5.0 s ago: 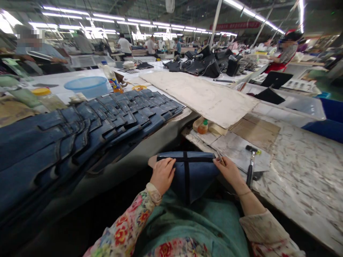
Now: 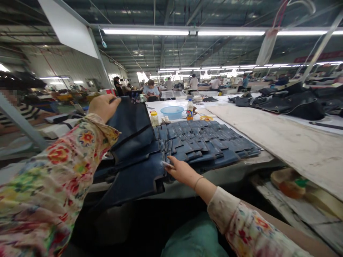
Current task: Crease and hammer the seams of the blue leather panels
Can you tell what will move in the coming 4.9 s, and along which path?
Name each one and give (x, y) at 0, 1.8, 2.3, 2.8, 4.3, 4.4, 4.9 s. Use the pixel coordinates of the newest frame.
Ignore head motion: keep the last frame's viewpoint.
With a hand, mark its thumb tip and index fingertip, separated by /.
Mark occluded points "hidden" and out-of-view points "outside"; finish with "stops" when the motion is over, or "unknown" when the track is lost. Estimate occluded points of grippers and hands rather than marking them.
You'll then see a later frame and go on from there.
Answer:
blue leather panel with black seams: (131, 130) hidden (206, 91) outside (276, 221) (290, 230) (287, 256)
small gray creasing tool: (167, 165) (184, 138) (242, 136) outside hidden outside outside
right hand: (167, 168)/(167, 158) (183, 140)/(184, 139) (231, 140)/(225, 136) outside unknown

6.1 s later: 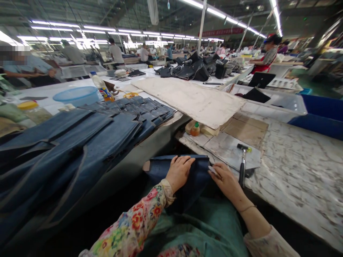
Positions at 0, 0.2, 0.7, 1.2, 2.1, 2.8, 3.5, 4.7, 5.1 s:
blue leather panel with black seams: (186, 180) (188, 179) (188, 180) (185, 176) (181, 167) (179, 168) (179, 172) (179, 175) (179, 175)
small gray creasing tool: (213, 170) (214, 174) (218, 171) (215, 165) (221, 178) (204, 167) (185, 165) (183, 167) (182, 166)
left hand: (188, 167)/(194, 160) (190, 166)/(196, 160) (194, 163)/(195, 161) (193, 165)/(195, 166) (211, 173)/(212, 168) (198, 173)/(201, 168) (175, 175)/(179, 166) (173, 175)/(176, 167) (177, 170)/(179, 169)
right hand: (210, 172)/(209, 171) (213, 176)/(211, 171) (214, 172)/(212, 169) (212, 165)/(209, 163) (219, 182)/(216, 170) (207, 172)/(201, 167) (188, 170)/(183, 165) (187, 168)/(183, 167) (185, 167)/(182, 169)

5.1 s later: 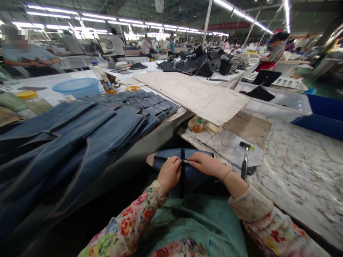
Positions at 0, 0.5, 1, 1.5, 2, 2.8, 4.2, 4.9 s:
small gray creasing tool: (186, 161) (186, 162) (184, 159) (183, 163) (184, 166) (179, 158) (179, 160) (207, 163)
left hand: (181, 166)/(183, 164) (179, 170)/(183, 164) (181, 169)/(183, 165) (178, 171)/(182, 167) (179, 168)/(184, 161) (171, 169)/(174, 161) (156, 165)/(157, 160) (159, 166)/(159, 159)
right hand: (189, 163)/(186, 165) (190, 165)/(185, 163) (188, 163)/(183, 159) (186, 165)/(182, 163) (188, 171)/(182, 166) (184, 164)/(178, 159) (183, 164)/(176, 160) (212, 169)/(205, 163)

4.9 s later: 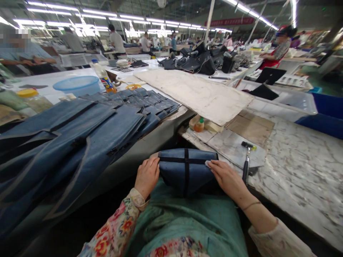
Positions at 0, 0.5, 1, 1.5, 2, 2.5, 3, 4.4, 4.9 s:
small hammer with black grip: (247, 161) (247, 161) (222, 159) (185, 155) (172, 170) (175, 172) (194, 161) (148, 172) (143, 170)
small gray creasing tool: (208, 163) (254, 173) (242, 181) (224, 193) (202, 178) (204, 181) (202, 180) (202, 179) (205, 176)
left hand: (159, 165)/(160, 159) (156, 166)/(158, 160) (181, 186)/(185, 178) (189, 177)/(187, 169) (166, 189)/(168, 181) (168, 187)/(170, 180) (185, 180)/(186, 175) (141, 192)/(144, 185) (138, 186)/(140, 181)
right hand: (213, 169)/(206, 163) (244, 174)/(253, 167) unknown

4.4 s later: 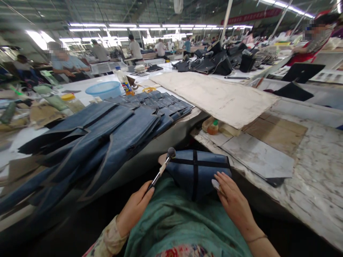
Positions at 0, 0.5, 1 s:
small hammer with black grip: (161, 171) (156, 168) (163, 153)
small gray creasing tool: (216, 184) (219, 182) (235, 166)
left hand: (154, 189)/(156, 183) (152, 183)/(153, 179) (164, 165)/(164, 164)
right hand: (220, 190)/(215, 176) (222, 187)/(220, 175) (229, 166)/(227, 159)

